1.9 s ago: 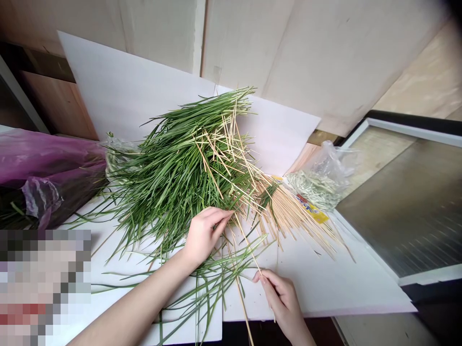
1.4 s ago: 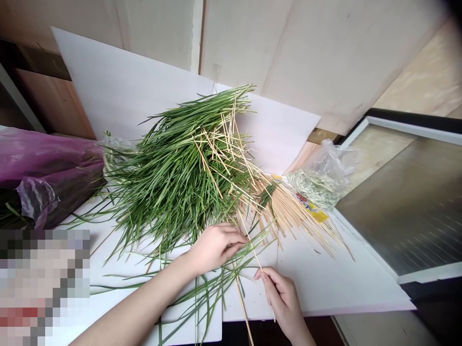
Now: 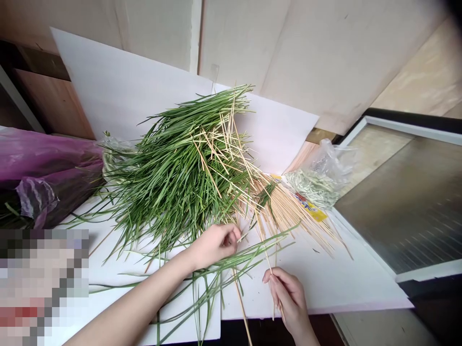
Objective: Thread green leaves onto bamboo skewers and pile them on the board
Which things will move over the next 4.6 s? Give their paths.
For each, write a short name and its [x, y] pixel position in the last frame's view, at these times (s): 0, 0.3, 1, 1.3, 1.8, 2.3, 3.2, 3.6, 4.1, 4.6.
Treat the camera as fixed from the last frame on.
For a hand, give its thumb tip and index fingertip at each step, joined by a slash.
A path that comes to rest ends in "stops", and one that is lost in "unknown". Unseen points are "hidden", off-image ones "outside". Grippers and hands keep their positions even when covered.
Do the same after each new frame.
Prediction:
bamboo skewer: [268, 259] [254, 256] [251, 257] [251, 257] [251, 257] [251, 258] [251, 257] [253, 258] [252, 257] [259, 258]
green chive leaf: hidden [231, 215] [229, 212] [229, 212] [229, 212] [229, 212] [229, 212] [231, 213] [246, 246] hidden
left hand: [234, 246]/[240, 244] [232, 218]/[232, 217] [228, 214]/[229, 215] [228, 214]/[229, 214] [228, 214]/[229, 214] [228, 214]/[229, 214] [229, 215]/[230, 215] [232, 216]/[232, 215] [245, 249]/[249, 255] [237, 234]/[239, 231]
right hand: [272, 274]/[263, 286] [261, 273]/[255, 287] [260, 273]/[253, 286] [261, 274]/[253, 287] [260, 273]/[252, 287] [261, 274]/[252, 286] [261, 273]/[253, 286] [261, 273]/[253, 287] [260, 272]/[252, 285] [268, 274]/[258, 287]

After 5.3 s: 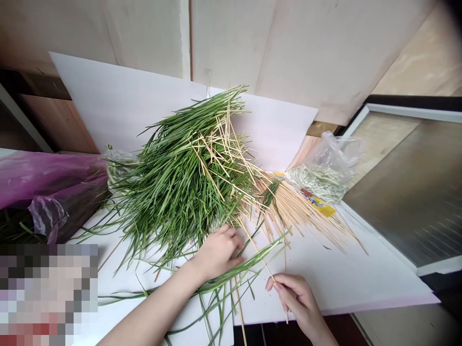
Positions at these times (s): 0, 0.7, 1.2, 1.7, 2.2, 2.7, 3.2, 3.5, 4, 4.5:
left hand: [241, 259]/[239, 253] [234, 215]/[234, 212] [229, 213]/[234, 211] [237, 216]/[237, 210] [237, 218]/[239, 213] stops

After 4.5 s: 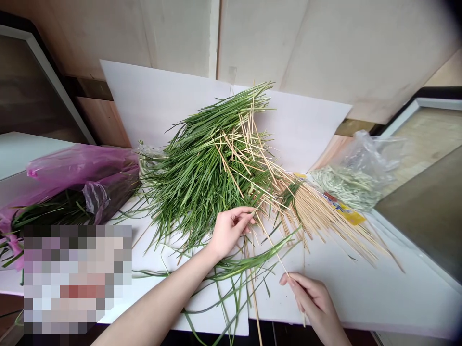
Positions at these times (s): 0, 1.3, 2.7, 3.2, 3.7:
bamboo skewer: [279, 259] [280, 259] [280, 257] [280, 248] [301, 250]
small bunch of green chive leaves: [242, 266] [243, 264] [243, 262] [254, 254] [254, 253]
green chive leaf: [255, 211] [255, 211] [269, 241] hidden hidden
left hand: [255, 215]/[258, 211] [254, 214]/[257, 212] [271, 244]/[272, 244] [279, 245]/[276, 227] [309, 213]/[299, 214]
right hand: [291, 277]/[283, 290] [291, 276]/[282, 289] [289, 271]/[281, 283] [292, 265]/[281, 276] [311, 262]/[293, 271]

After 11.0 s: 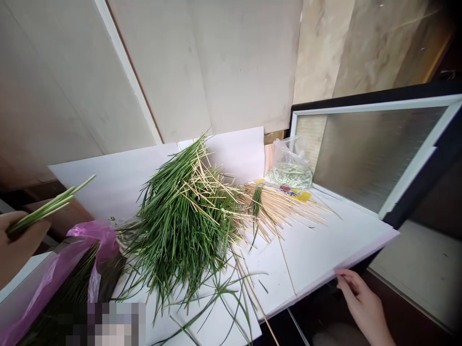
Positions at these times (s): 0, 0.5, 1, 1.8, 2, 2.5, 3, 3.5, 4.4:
bamboo skewer: [287, 267] [287, 267] [307, 269] [270, 260] [270, 260] [271, 260] [271, 260] [273, 262] [278, 262]
green chive leaf: hidden hidden hidden [248, 239] [248, 238] [249, 239] [250, 241] [252, 244] [267, 269]
right hand: [337, 278]/[335, 274] [282, 254]/[280, 249] [295, 250]/[291, 256] [282, 271]/[275, 281] [282, 270]/[274, 280] [283, 271]/[276, 280] [283, 271]/[276, 280] [284, 270]/[277, 279] [284, 268]/[281, 280]

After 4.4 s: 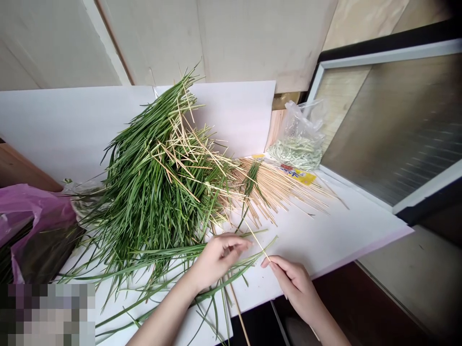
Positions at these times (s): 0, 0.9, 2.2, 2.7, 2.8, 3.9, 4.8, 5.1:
green chive leaf: hidden [233, 220] [235, 223] [236, 224] [236, 224] [253, 256] [250, 261] [250, 261]
left hand: [247, 246]/[255, 247] [233, 227]/[234, 221] [234, 227]/[236, 222] [233, 228]/[238, 226] [234, 229]/[238, 227] [235, 245]/[238, 242] [237, 232]/[235, 225] [236, 232]/[235, 228]
right hand: [270, 262]/[264, 273] [271, 263]/[264, 273] [270, 265]/[264, 277] [270, 265]/[264, 278] [270, 264]/[264, 277] [271, 264]/[265, 276] [269, 267]/[264, 281] [269, 268]/[264, 282]

